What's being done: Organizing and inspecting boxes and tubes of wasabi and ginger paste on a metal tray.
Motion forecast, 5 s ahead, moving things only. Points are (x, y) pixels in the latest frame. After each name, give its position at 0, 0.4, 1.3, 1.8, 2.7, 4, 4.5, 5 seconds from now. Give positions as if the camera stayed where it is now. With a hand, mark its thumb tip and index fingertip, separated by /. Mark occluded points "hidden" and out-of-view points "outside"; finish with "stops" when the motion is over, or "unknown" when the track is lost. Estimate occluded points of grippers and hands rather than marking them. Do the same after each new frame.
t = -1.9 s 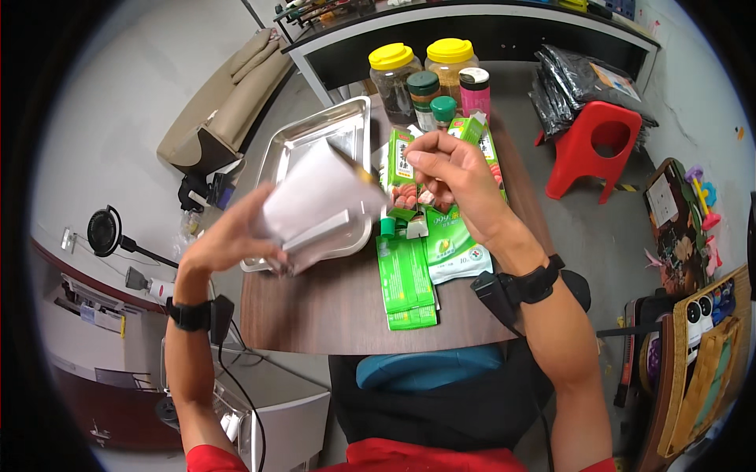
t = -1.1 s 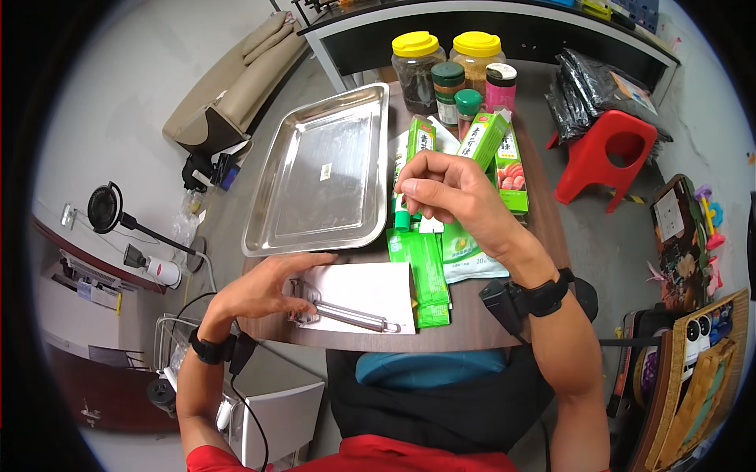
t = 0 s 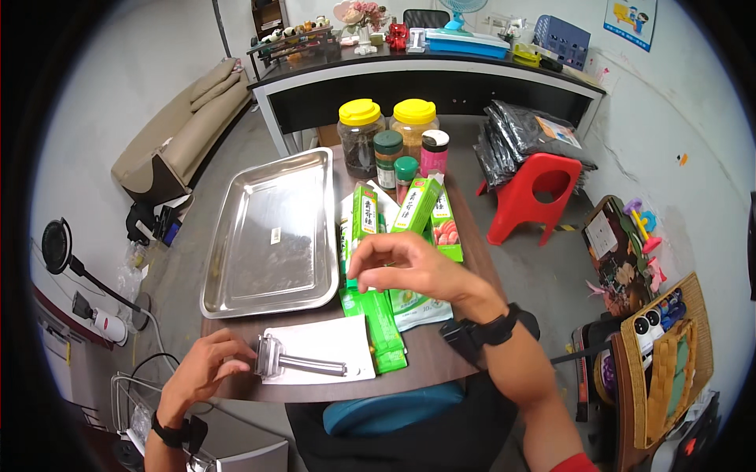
left hand: (245, 367)/(245, 340) (254, 368)/(251, 355) (255, 368)/(252, 362) (263, 386)/(255, 378) (269, 406)/(261, 400) (300, 218)/(290, 223) (354, 160)/(355, 122) (353, 159)/(350, 131)
right hand: (359, 303)/(357, 288) (429, 362)/(428, 350) (459, 376)/(464, 367) (457, 389)/(458, 375) (448, 396)/(443, 383) (453, 405)/(455, 403) outside outside

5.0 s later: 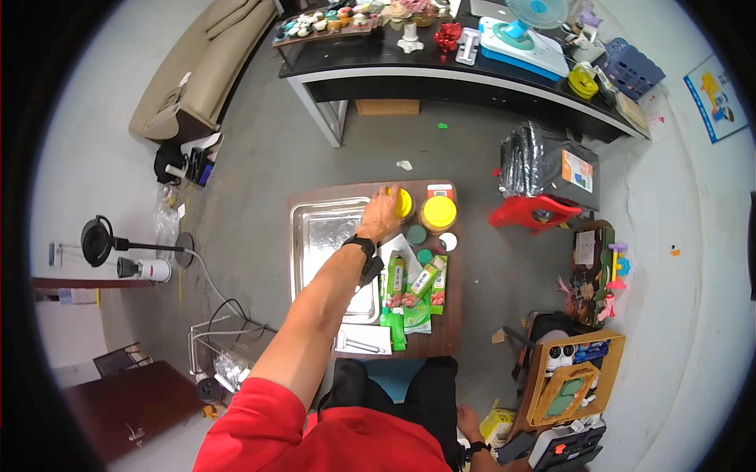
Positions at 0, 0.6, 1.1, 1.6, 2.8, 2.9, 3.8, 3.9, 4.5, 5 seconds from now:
yellow-lidded jar with dark contents: (402, 204) (319, 209) (300, 219) stops
yellow-lidded jar with tan contents: (437, 215) (437, 215) (437, 215) (437, 215) (448, 204) (447, 197) (303, 267) (300, 266) (297, 260) (300, 256)
left hand: (386, 217)/(384, 187) (306, 222)/(291, 194) (294, 233)/(281, 209) (302, 239)/(285, 209) (305, 317)/(296, 304) (305, 319)/(296, 305) (306, 321)/(297, 304) (305, 321)/(297, 305) (306, 321)/(299, 306) (300, 318)/(296, 309)
right hand: (454, 408)/(453, 407) (452, 401)/(453, 400) (452, 398)/(453, 399) (462, 324)/(463, 321) (446, 212)/(456, 183) (446, 211)/(457, 181) (305, 285)/(283, 266) (303, 282)/(281, 266) (293, 276)/(279, 260) (296, 269)/(283, 260)

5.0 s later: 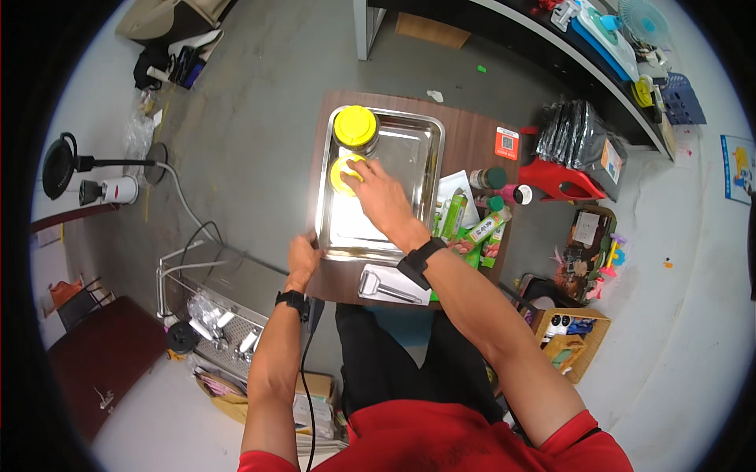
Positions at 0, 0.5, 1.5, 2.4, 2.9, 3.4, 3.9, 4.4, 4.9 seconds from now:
spice jar with dark green lid: (488, 179) (488, 179) (488, 179) (488, 179) (488, 179) (488, 179) (484, 184) (472, 178) (398, 218)
left hand: (315, 252)/(311, 240) (305, 236)/(301, 230) (397, 232)/(389, 225) (394, 221)/(387, 211) (394, 221)/(388, 214) (392, 223)/(385, 215) (395, 225)/(388, 218) (394, 216)/(388, 210) (389, 213)/(379, 197)
right hand: (344, 191)/(327, 176) (372, 216)/(358, 197) (429, 274)/(425, 269) (409, 257)/(406, 250) (477, 220)/(478, 207) (483, 188)/(491, 170) (474, 184)/(481, 171) (479, 200)/(484, 190) (429, 212)/(425, 201)

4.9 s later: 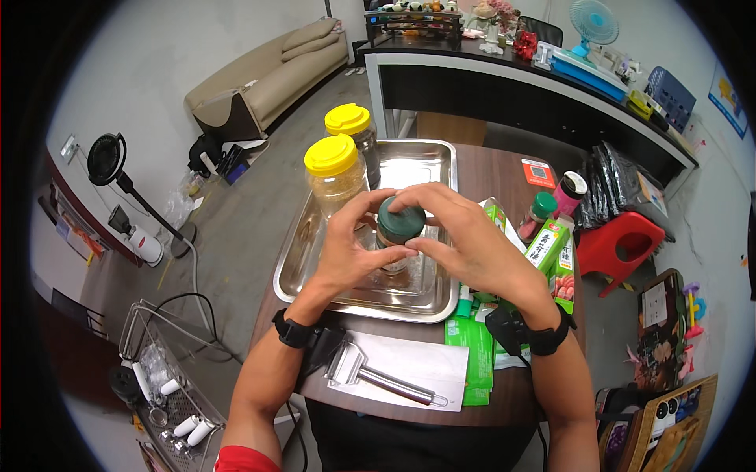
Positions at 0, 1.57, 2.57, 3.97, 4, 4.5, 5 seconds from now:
spice jar with dark green lid: (398, 234) (313, 218) (319, 223) (326, 225) (324, 225) stops
small red spice bottle with green cap: (536, 216) (533, 198) (523, 207) (533, 204) stops
pink bottle with black and white cap: (567, 196) (567, 196) (567, 196) (561, 197) (559, 196) (582, 166) (400, 235)
left hand: (384, 228)/(371, 206) (309, 214)/(292, 195) (308, 218)/(297, 198) (302, 214)/(294, 192) (301, 214)/(293, 192) (304, 209)/(297, 193) (296, 206)/(289, 191)
right hand: (441, 206)/(428, 172) (522, 197)/(513, 170) (505, 202)/(494, 177) (563, 189)/(557, 163) (559, 188)/(552, 162) (577, 161)/(577, 124) (463, 187)/(457, 140)

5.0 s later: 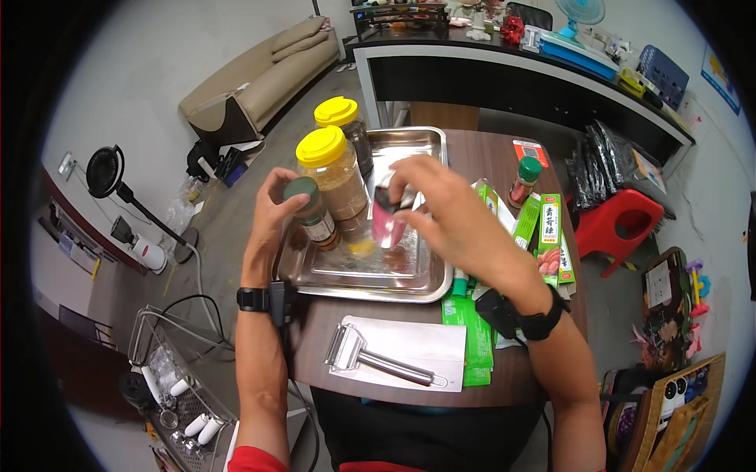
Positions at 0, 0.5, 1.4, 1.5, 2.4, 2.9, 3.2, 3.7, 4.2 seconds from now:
spice jar with dark green lid: (312, 212) (310, 211) (344, 223) stops
pink bottle with black and white cap: (389, 215) (371, 222) (362, 222) (362, 220) (345, 209) (345, 203) (371, 171) (411, 137) (395, 137)
left hand: (293, 198)/(285, 184) (300, 197)/(291, 180) (335, 226)/(328, 178) (335, 225)/(330, 179) (310, 212)/(309, 176) (321, 208)/(315, 158) (344, 158)/(346, 125) (393, 124)/(386, 111) (372, 122)/(369, 113)
right hand: (450, 166)/(440, 121) (416, 182)/(406, 139) (422, 186)/(420, 147) (425, 185)/(423, 146) (511, 183)/(506, 149) (513, 184)/(509, 157) (514, 181)/(507, 160) (499, 175)/(496, 158) (502, 171)/(498, 163)

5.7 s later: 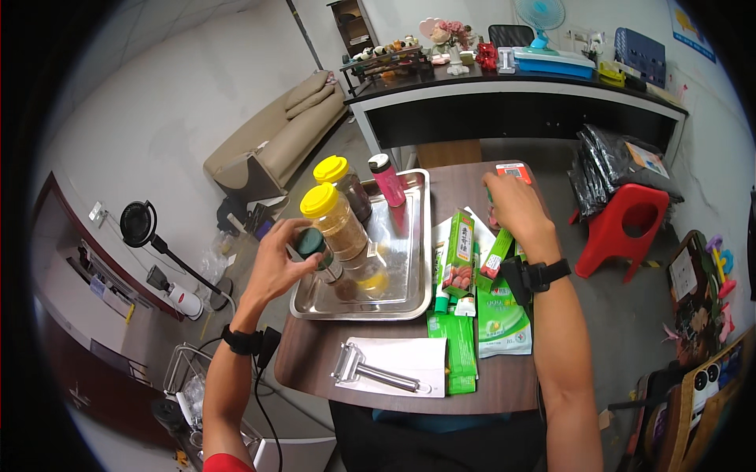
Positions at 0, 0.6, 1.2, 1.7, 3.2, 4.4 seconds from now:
spice jar with dark green lid: (319, 254) (364, 197) (376, 197) (376, 205) stops
left hand: (313, 255)/(301, 228) (350, 196)/(345, 173) (344, 187)/(357, 169) (357, 193)/(358, 157) (366, 195)/(377, 169) (367, 180)/(385, 156)

